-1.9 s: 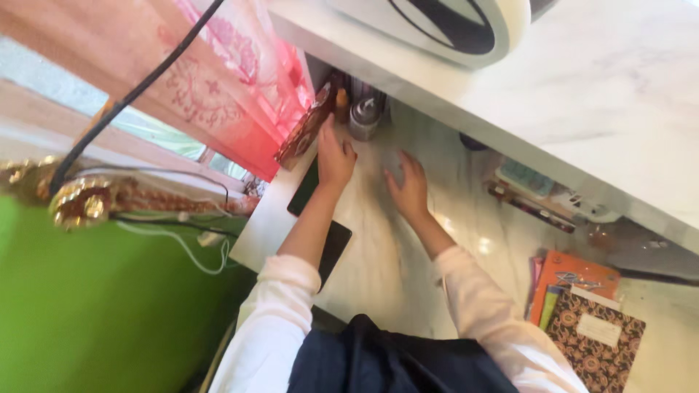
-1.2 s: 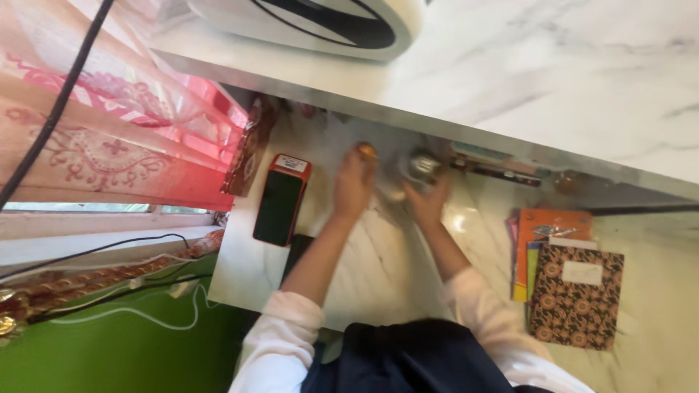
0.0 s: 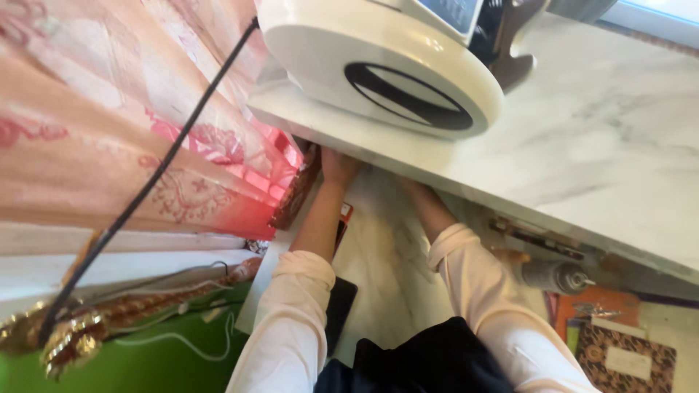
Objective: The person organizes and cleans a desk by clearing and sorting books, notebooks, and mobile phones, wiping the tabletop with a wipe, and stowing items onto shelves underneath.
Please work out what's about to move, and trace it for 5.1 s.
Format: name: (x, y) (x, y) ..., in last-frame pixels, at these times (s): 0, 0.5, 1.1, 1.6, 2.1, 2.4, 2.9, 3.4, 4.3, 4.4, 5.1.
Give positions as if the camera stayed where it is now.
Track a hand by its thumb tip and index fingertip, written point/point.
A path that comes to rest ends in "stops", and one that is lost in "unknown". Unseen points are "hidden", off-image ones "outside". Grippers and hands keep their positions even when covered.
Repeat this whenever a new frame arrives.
stack of books and papers: hidden hidden (406, 232) (519, 368) (641, 369) (619, 360) stops
long red-brown batik notebook: (296, 190) (296, 190) (296, 190) (296, 190) (296, 190) (296, 190) (296, 190) (296, 190) (323, 189) (325, 189) (312, 204)
white wipe: hidden hidden hidden (433, 260) (433, 260) (433, 260) (399, 250) hidden hidden hidden hidden
left hand: (368, 147)/(352, 126) (369, 137)/(355, 121) (421, 295)/(361, 253) (515, 370)/(490, 325) outside/(625, 362) (526, 351)/(512, 323) (335, 281)/(319, 270) (333, 222)/(301, 208) (312, 239)/(304, 237) (309, 242)/(302, 240) (296, 266)/(289, 263)
right hand: (392, 148)/(402, 125) (407, 138)/(412, 121) (440, 239)/(418, 219) (555, 385)/(541, 341) outside/(696, 367) (574, 339)/(583, 319) (399, 282)/(394, 261) (375, 258)/(390, 219) (381, 124)/(382, 118) (369, 143)/(363, 131) (374, 148)/(366, 138)

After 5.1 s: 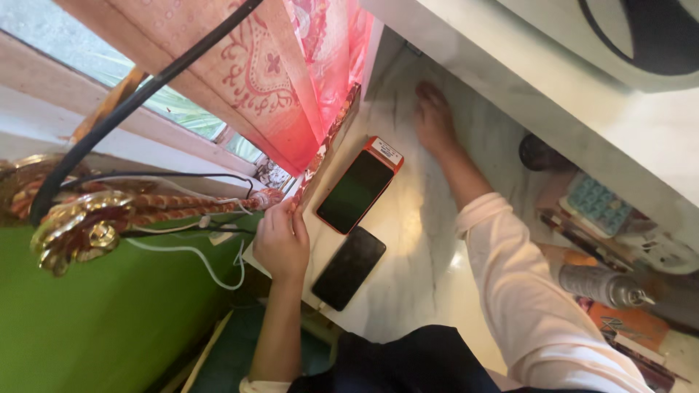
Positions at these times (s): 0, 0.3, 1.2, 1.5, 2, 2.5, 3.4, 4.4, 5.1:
long red-brown batik notebook: (331, 144) (330, 145) (331, 145) (329, 142) (328, 144) (333, 145) (337, 145) (316, 143) (319, 146)
left hand: (297, 207)/(290, 202) (297, 209)/(291, 204) (296, 208)/(288, 204) (296, 208)/(288, 204) (297, 209)/(289, 203) (299, 211)/(291, 202) (304, 201)/(296, 195) (291, 207)/(281, 202) (287, 223)/(277, 219)
right hand: (425, 106)/(421, 91) (424, 105)/(421, 87) (425, 96)/(422, 86) (426, 90)/(426, 84) (472, 131)/(487, 112) (428, 95)/(425, 74) (413, 66)/(411, 47) (474, 179)/(472, 153) (425, 218)/(404, 201)

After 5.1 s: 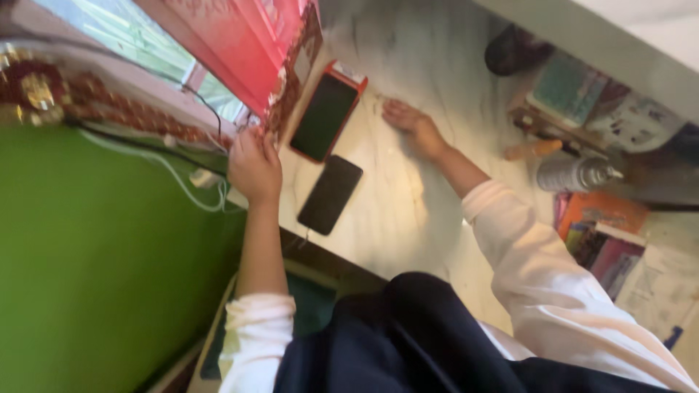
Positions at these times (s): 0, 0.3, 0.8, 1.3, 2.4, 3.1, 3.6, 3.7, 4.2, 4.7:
long red-brown batik notebook: (293, 72) (268, 116) hidden hidden hidden hidden hidden hidden hidden hidden
white wipe: (382, 107) (350, 200) (350, 199) (349, 197) (350, 202) (367, 203) (306, 288) (336, 268) (331, 281) (329, 284)
left hand: (269, 134)/(258, 132) (258, 135)/(244, 132) (254, 129)/(249, 135) (259, 137)/(253, 134) (261, 143)/(257, 139) (255, 151)/(252, 142) (262, 146)/(261, 139) (259, 143)/(254, 140) (268, 138)/(259, 136) (256, 132)/(255, 138)
right hand: (407, 130)/(384, 114) (377, 227)/(351, 209) (373, 215)/(366, 197) (356, 211)/(349, 196) (364, 215)/(353, 199) (378, 205)/(368, 195) (339, 297)/(307, 284) (370, 281)/(345, 261) (353, 292)/(336, 272) (454, 283)/(453, 261)

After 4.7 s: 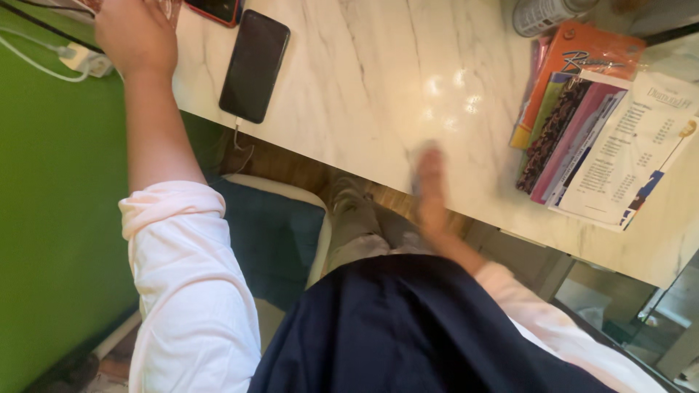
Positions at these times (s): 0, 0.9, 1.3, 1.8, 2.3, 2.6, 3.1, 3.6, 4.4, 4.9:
long red-brown batik notebook: hidden outside outside outside outside outside outside (646, 146) outside outside
white wipe: (288, 187) (276, 191) (344, 133) (435, 56) (301, 79) (287, 99) (321, 76) (321, 76) (321, 76) (339, 109)
left hand: (148, 3)/(151, 13) (133, 4)/outside outside outside outside outside outside outside (595, 84)/(605, 58) (277, 35)/(196, 1)
right hand: (433, 175)/(431, 150) (305, 208)/(270, 188) (465, 97)/(475, 74) (447, 45)/(462, 19) (305, 95)/(275, 65) (295, 113)/(268, 100) (386, 98)/(408, 53) outside outside (368, 136)/(352, 109)

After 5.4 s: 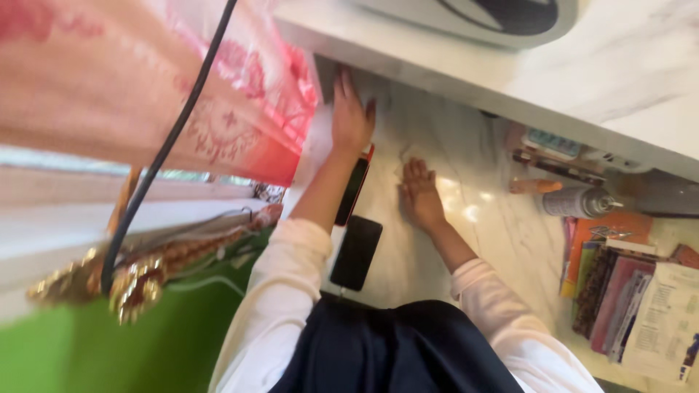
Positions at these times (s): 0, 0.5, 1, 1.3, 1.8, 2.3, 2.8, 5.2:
white wipe: (411, 158) (431, 136) (398, 129) (380, 126) (346, 119) (293, 211) (304, 188) (299, 238)
red payment terminal: (354, 186) (354, 186) (354, 186) (372, 150) (341, 237) (293, 319) (285, 342) (282, 352)
left hand: (373, 104)/(341, 69) (423, 40)/(402, 7) (442, 61)/(423, 31) (397, 162)/(353, 127) (351, 255)/(315, 222) (310, 336)/(262, 323) (302, 359)/(253, 347) (303, 369)/(252, 362)
right hand: (410, 182)/(418, 160) (424, 154)/(426, 130) (408, 111)/(411, 98) (377, 51)/(379, 29) (349, 142)/(331, 129) (288, 223)/(281, 218) (295, 189)/(292, 191) (301, 278)/(294, 273)

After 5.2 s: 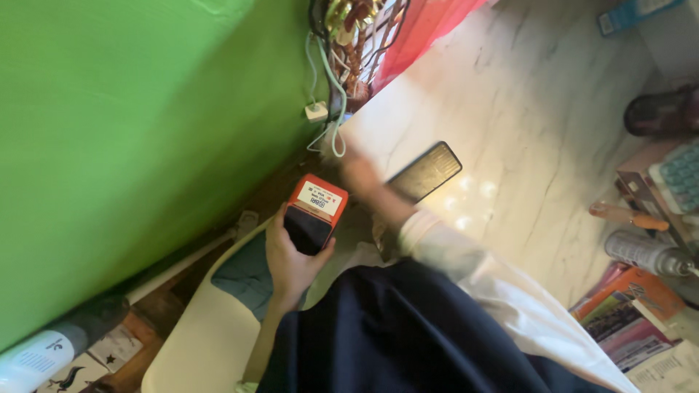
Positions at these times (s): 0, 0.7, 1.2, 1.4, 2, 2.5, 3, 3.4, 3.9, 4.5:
white wipe: (336, 135) (521, 155) hidden hidden hidden hidden hidden (382, 182) hidden hidden
red payment terminal: (312, 215) (410, 93) (417, 91) stops
black smartphone: (424, 175) (424, 175) (455, 157) (447, 165) (381, 201) (369, 187) (370, 170) (394, 160) (369, 176) (349, 193)
left hand: (330, 240)/(285, 205) (426, 120)/(411, 66) (457, 167)/(449, 121) (448, 192)/(435, 151) (392, 227)/(369, 203) (382, 217)/(356, 197) (382, 202)/(356, 180) (401, 195)/(378, 170) (380, 210)/(353, 190) (363, 223)/(334, 207)
right hand: (342, 164)/(337, 155) (529, 164)/(537, 150) (528, 168)/(537, 147) (539, 149)/(552, 125) (506, 102)/(510, 89) (452, 114)/(453, 115) (553, 183)/(560, 173) (407, 192)/(402, 176) (488, 115)/(496, 92) (516, 74)/(535, 56)

